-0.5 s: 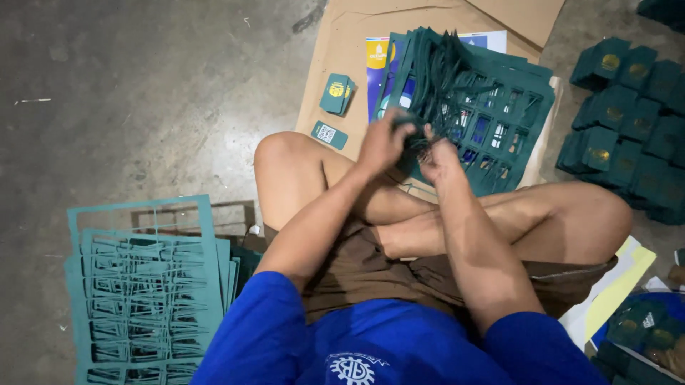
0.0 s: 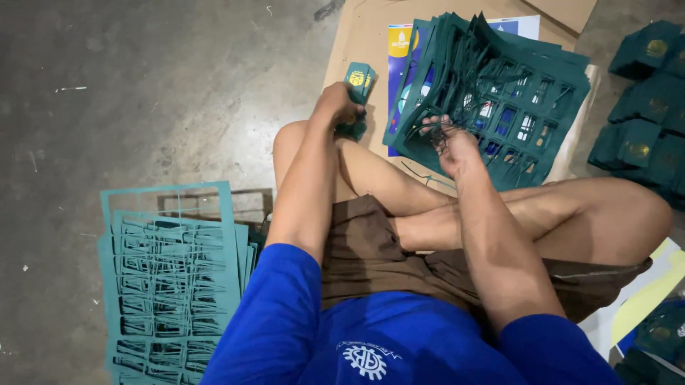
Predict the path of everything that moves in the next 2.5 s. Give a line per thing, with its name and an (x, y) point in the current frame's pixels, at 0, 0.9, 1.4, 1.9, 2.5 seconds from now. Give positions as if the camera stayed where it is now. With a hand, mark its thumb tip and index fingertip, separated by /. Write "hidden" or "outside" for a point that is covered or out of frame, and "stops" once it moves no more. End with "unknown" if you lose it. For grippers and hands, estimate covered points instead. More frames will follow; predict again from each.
bundle of green die-cut sheets: (449, 77) (478, 99) (477, 100) (469, 96) (453, 87)
left hand: (361, 111)/(353, 98) (368, 121)/(370, 117) (393, 120)/(391, 106) (409, 122)/(397, 113) (413, 125)/(427, 116)
right hand: (446, 114)/(435, 119) (471, 119)/(463, 123) (469, 117)/(464, 124) (464, 122)/(457, 127) (457, 123)/(449, 121)

